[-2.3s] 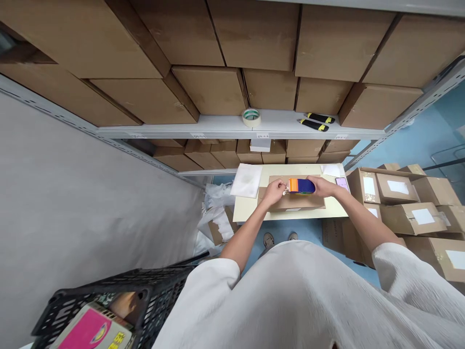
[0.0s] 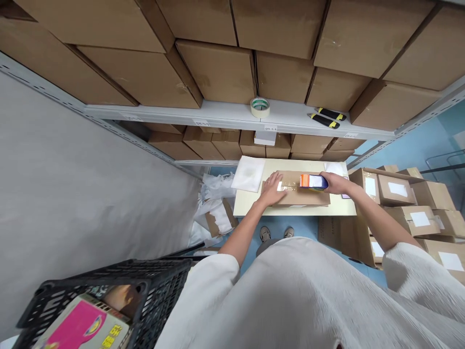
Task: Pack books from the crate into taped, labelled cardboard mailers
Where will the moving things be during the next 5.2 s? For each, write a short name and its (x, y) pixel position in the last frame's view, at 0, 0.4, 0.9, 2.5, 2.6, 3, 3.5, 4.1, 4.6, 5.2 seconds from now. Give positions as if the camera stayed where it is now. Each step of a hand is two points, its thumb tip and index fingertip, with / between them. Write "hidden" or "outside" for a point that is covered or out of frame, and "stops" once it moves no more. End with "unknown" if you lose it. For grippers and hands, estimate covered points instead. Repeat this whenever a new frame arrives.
blue and orange tape dispenser: (313, 181) (317, 183) (334, 186) (345, 191) (347, 193) (342, 186) (332, 170) (338, 173) stops
left hand: (285, 191)/(282, 176) (293, 198)/(285, 173) (291, 197)/(284, 173) (291, 198)/(285, 173) (291, 198)/(285, 173) (291, 198)/(285, 172) (290, 198)/(283, 173) (293, 195)/(284, 172) (291, 182)/(282, 172) (281, 174)/(276, 163)
right hand: (323, 190)/(320, 183) (327, 190)/(323, 183) (345, 191)/(337, 184) (339, 199)/(343, 194) (340, 192)/(345, 194) (342, 190)/(341, 189) (330, 177)/(330, 173) (322, 181)/(329, 173) (314, 183)/(329, 175) (336, 178)/(347, 167)

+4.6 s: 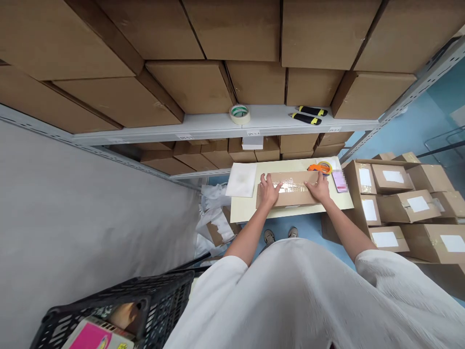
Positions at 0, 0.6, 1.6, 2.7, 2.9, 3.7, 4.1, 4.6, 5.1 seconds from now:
brown cardboard box with white label: (292, 189) (295, 183) (289, 186) (288, 178) (288, 178) (288, 183) (287, 179) stops
left hand: (281, 183)/(271, 174) (266, 177)/(260, 166) unknown
right hand: (305, 181)/(319, 170) (322, 174)/(332, 161) (312, 173)/(315, 168) (311, 173)/(308, 171) (316, 173)/(313, 172) (305, 172)/(304, 156) (302, 184)/(298, 157) (305, 191)/(296, 164) (303, 192)/(298, 165)

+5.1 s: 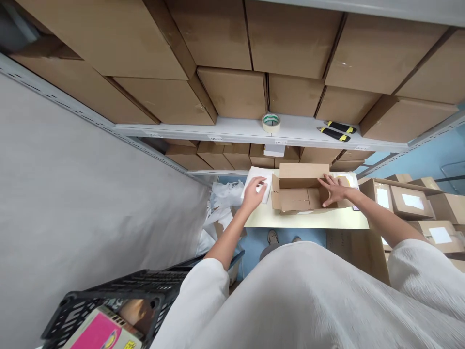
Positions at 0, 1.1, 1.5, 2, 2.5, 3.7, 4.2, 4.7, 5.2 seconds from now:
white foam-wrapped packet: (258, 183) (258, 184) (255, 180) (267, 148) (311, 186) (310, 196) (310, 196) (310, 196) hidden
left hand: (265, 185)/(266, 180) (251, 193)/(246, 189) (250, 186)/(245, 183) (252, 171)/(243, 166) (294, 185)/(291, 180) (279, 190)/(276, 187) (293, 208)/(291, 200) (293, 209)/(289, 205) (289, 196)/(288, 186)
right hand: (323, 207)/(318, 178) (321, 210)/(318, 181) (321, 209)/(317, 180) (321, 209)/(316, 179) (334, 198)/(328, 176) unknown

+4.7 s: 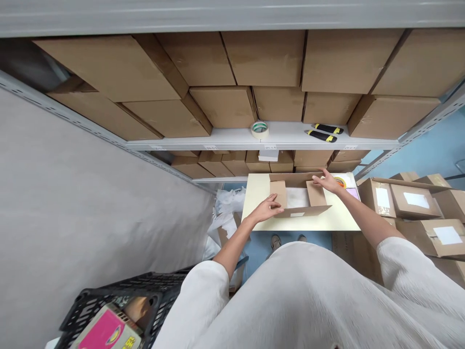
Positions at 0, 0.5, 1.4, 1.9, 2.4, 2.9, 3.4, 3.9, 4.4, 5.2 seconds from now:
blue and orange tape dispenser: (337, 184) (337, 184) (332, 184) (334, 179) (308, 181) (303, 189) (304, 188) (304, 189) (304, 189) (300, 189)
left hand: (283, 211)/(281, 208) (280, 199)/(279, 189) (280, 198)/(283, 191) (280, 198)/(283, 191) (278, 196)/(283, 189) (278, 196)/(283, 190) (277, 198)/(283, 191) (285, 185)/(287, 188) (290, 189)/(290, 192) (285, 189)/(283, 191)
right hand: (312, 176)/(314, 170) (319, 189)/(318, 181) (329, 189)/(332, 187) (336, 184)/(336, 181) (316, 183)/(309, 182) (309, 191)/(303, 187) (309, 194)/(302, 182) (310, 199)/(302, 184) (311, 199)/(302, 185) (308, 199)/(302, 190)

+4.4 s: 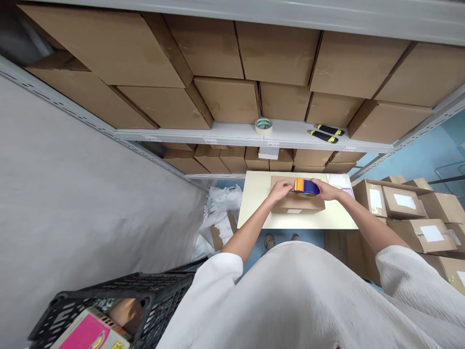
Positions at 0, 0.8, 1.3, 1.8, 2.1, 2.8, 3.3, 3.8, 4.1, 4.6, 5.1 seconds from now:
left hand: (292, 187)/(292, 190) (287, 187)/(285, 188) (281, 182)/(278, 184) (271, 180)/(269, 183) (274, 185)/(272, 187) (276, 187)/(270, 188) (271, 183)/(265, 185) (266, 185)/(257, 188) (264, 183)/(257, 188) (270, 188)/(264, 192) (269, 190)/(269, 188)

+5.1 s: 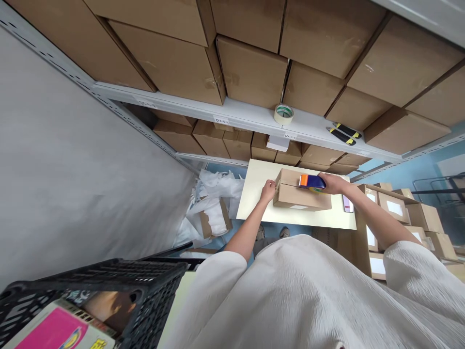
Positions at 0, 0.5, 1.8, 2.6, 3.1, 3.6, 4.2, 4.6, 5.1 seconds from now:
brown cardboard box with white label: (302, 191) (302, 191) (307, 190) (311, 191) (314, 192) (316, 192) (314, 191) (315, 188) (325, 188)
blue and orange tape dispenser: (312, 181) (314, 183) (350, 195) (337, 191) (334, 197) (355, 181) (310, 127) stops
left hand: (277, 183)/(276, 182) (290, 193)/(288, 173) (288, 192)/(284, 172) (289, 193)/(284, 173) (289, 193)/(284, 172) (289, 192)/(285, 172) (290, 194)/(286, 173) (289, 194)/(287, 174) (291, 194)/(294, 183)
right hand: (317, 191)/(317, 182) (321, 191)/(316, 179) (360, 200)/(355, 194) (341, 196)/(338, 188) (339, 200)/(335, 194) (360, 177)/(351, 175) (315, 135)/(315, 123) (312, 141)/(314, 125) (305, 199)/(306, 185)

